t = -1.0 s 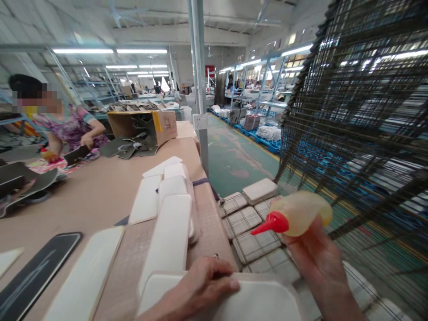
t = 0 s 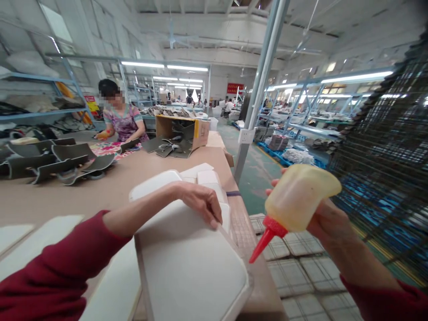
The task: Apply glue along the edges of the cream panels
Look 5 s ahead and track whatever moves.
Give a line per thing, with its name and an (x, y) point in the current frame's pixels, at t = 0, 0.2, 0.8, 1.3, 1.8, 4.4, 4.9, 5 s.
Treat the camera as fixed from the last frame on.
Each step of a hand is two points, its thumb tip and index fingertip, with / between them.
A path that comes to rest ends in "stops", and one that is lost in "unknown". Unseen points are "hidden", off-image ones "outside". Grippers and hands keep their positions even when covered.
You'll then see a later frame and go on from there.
yellow glue bottle with red nozzle: (296, 199) (280, 198) (274, 204) (278, 202) (278, 201) hidden hidden hidden
cream panel with rounded corners: (184, 254) (174, 257) (174, 263) (180, 262) (181, 257) (178, 235) (172, 235) (172, 234)
left hand: (221, 237)/(220, 237) (209, 240)/(211, 240) (208, 244)/(212, 247) (214, 243)/(218, 247) (213, 238)/(219, 242) (196, 199)/(197, 207) (194, 198)/(194, 205) (194, 198)/(193, 205)
right hand: (315, 198)/(287, 172) (294, 199)/(273, 174) (287, 202)/(265, 176) (289, 199)/(268, 175) (290, 198)/(269, 174) unknown

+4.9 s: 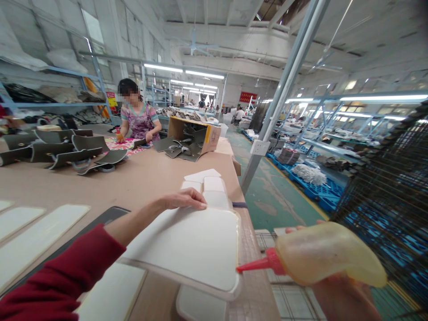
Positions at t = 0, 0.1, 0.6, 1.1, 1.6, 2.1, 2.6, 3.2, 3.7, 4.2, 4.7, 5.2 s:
yellow glue bottle with red nozzle: hidden hidden (327, 260) (326, 255) (307, 240) (294, 234) (288, 234) (283, 236) (281, 241) (275, 249) (308, 236) (316, 245)
cream panel with rounded corners: (182, 245) (182, 245) (181, 241) (191, 246) (193, 247) (189, 247) (190, 246) (194, 245) (200, 245) (203, 242) (206, 252) (218, 276)
left hand: (208, 209)/(206, 216) (207, 208)/(205, 215) (202, 204)/(199, 209) (202, 203)/(198, 208) (203, 204)/(196, 210) (201, 204)/(196, 209) (202, 202)/(199, 210) (207, 199)/(202, 206) (210, 196)/(204, 202) (210, 194)/(205, 197) (205, 208)/(203, 216) (213, 254)/(216, 239)

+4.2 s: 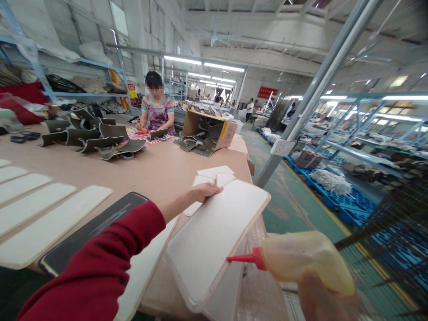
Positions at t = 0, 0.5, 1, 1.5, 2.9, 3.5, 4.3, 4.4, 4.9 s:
yellow glue bottle with red nozzle: (302, 258) (347, 251) (355, 262) (355, 256) (349, 263) (350, 275) (351, 278) (351, 279) (353, 283)
cream panel with rounded corners: (218, 237) (221, 247) (233, 273) (218, 257) (218, 253) (221, 248) (224, 237) (224, 236) (225, 231)
left hand: (227, 190)/(222, 193) (222, 204)/(219, 211) (230, 251)/(231, 236) (221, 221)/(217, 208) (223, 209)/(224, 196) (226, 204)/(229, 196) (226, 198)/(226, 192) stops
right hand: (299, 269)/(311, 245) (361, 250)/(352, 239) (372, 266)/(364, 253) (367, 260)/(367, 253) (355, 267)/(354, 252) (348, 280)/(356, 258) (346, 290)/(355, 265) (345, 290)/(355, 266) (350, 294)/(359, 271)

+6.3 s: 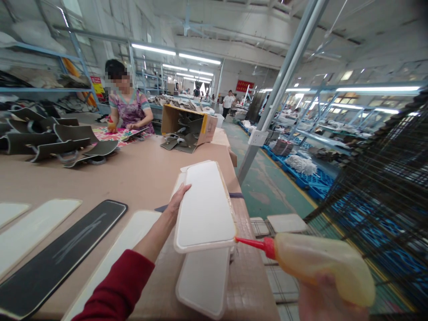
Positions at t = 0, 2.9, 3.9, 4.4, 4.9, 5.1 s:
yellow glue bottle with red nozzle: (318, 262) (313, 244) (348, 226) (353, 234) (352, 237) (355, 244)
cream panel with rounded corners: (204, 206) (216, 212) (215, 229) (211, 228) (207, 222) (209, 223)
left hand: (193, 187)/(194, 182) (223, 196)/(230, 185) (223, 208)/(234, 199) (217, 206)/(230, 198) (213, 203)/(224, 194) (213, 202)/(222, 192)
right hand: (319, 260)/(331, 242) (331, 243)/(306, 233) (364, 229)/(343, 208) (368, 239)/(353, 212) (360, 243)/(359, 229) (357, 245)/(367, 244)

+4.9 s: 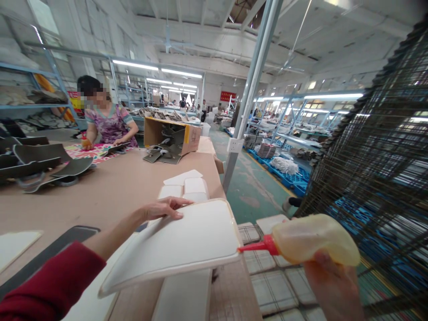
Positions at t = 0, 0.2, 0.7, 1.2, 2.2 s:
yellow glue bottle with red nozzle: (310, 239) (312, 246) (307, 249) (292, 248) (271, 248)
cream panel with rounded corners: (177, 242) (181, 241) (186, 246) (189, 246) (190, 248)
left hand: (183, 220)/(198, 207) (184, 219)/(197, 205) (189, 221)/(198, 206) (189, 219)/(195, 203) (192, 213)/(196, 200)
right hand: (314, 245)/(316, 230) (312, 248)/(323, 244) (301, 250)/(319, 245) (286, 251)/(306, 246) (268, 250)/(280, 243)

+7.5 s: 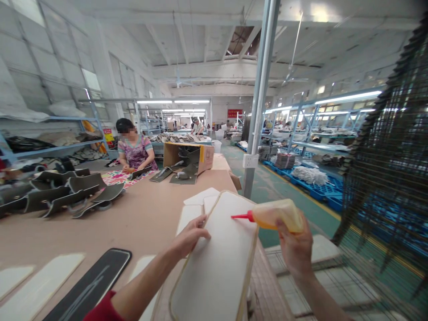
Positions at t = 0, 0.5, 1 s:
yellow glue bottle with red nozzle: (274, 216) (262, 238) (247, 264)
cream panel with rounded corners: (218, 259) (212, 256) (208, 250)
left hand: (208, 239)/(217, 220) (202, 234)/(210, 216) (199, 232)/(205, 216)

